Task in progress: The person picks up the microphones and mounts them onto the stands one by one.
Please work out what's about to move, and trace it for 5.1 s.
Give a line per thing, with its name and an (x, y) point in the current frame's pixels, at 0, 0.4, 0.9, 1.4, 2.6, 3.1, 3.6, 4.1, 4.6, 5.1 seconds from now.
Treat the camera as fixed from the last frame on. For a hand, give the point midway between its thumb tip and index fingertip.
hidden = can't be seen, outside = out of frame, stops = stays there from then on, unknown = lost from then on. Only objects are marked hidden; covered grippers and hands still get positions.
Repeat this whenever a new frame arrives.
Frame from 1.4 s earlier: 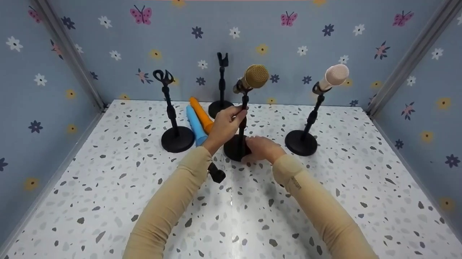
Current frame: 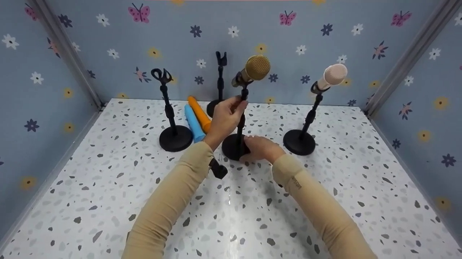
right hand: (238, 149) (237, 144) (237, 123) (234, 121) (236, 115) stops

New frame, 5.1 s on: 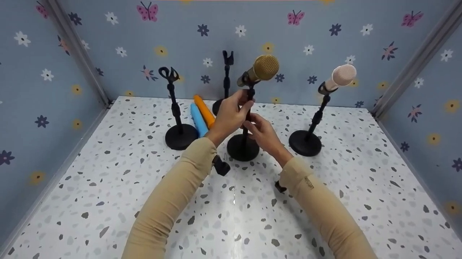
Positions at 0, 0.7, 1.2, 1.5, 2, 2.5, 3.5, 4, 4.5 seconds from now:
left hand: (248, 97) (247, 98) (247, 99) (248, 99) (247, 100) (247, 101) (242, 105) (229, 149) (229, 149)
right hand: (238, 115) (237, 116) (237, 118) (239, 118) (238, 119) (238, 119) (239, 123) (244, 145) (244, 146)

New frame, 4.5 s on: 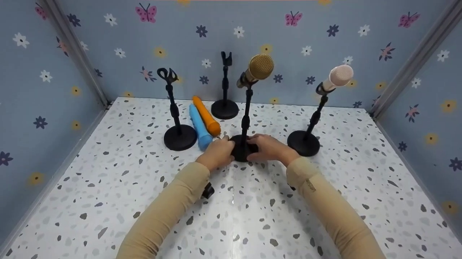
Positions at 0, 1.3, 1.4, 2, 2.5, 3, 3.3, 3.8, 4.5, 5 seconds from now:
black stand with gold microphone: (247, 114) (264, 109) (266, 107) (272, 104) stops
left hand: (228, 150) (243, 141) (244, 139) (252, 133) (253, 135) (253, 135) (253, 135) (251, 131) (222, 135) (194, 136)
right hand: (242, 147) (257, 143) (259, 141) (264, 138) (265, 136) (264, 137) (263, 136) (265, 134) (266, 139) (252, 137)

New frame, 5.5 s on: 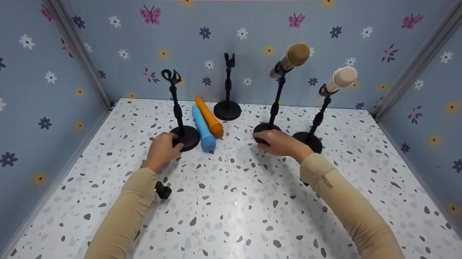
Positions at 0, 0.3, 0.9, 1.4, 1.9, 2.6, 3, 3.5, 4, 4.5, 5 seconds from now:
orange microphone: (209, 117) (209, 117) (209, 117) (209, 117) (209, 117) (209, 117) (209, 117) (211, 122) (215, 130) (218, 133) (218, 139)
right hand: (250, 137) (249, 138) (249, 139) (242, 137) (228, 127) (221, 122) (215, 126) (215, 128) (214, 134) (213, 138) (213, 140)

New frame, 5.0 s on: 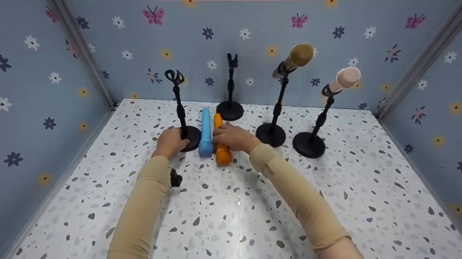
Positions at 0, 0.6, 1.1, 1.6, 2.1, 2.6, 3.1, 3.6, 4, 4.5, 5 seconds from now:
orange microphone: (221, 140) (223, 141) (227, 139) (231, 124) (247, 115) (258, 119) (272, 129) (280, 135) (284, 138) (286, 139) (291, 139)
left hand: (181, 135) (181, 135) (181, 135) (182, 134) (181, 135) (181, 135) (181, 134) (181, 133) (182, 135) (212, 119) (225, 118)
right hand: (215, 140) (216, 142) (218, 141) (220, 125) (231, 110) (244, 113) (256, 122) (264, 131) (267, 133) (269, 134) (274, 134)

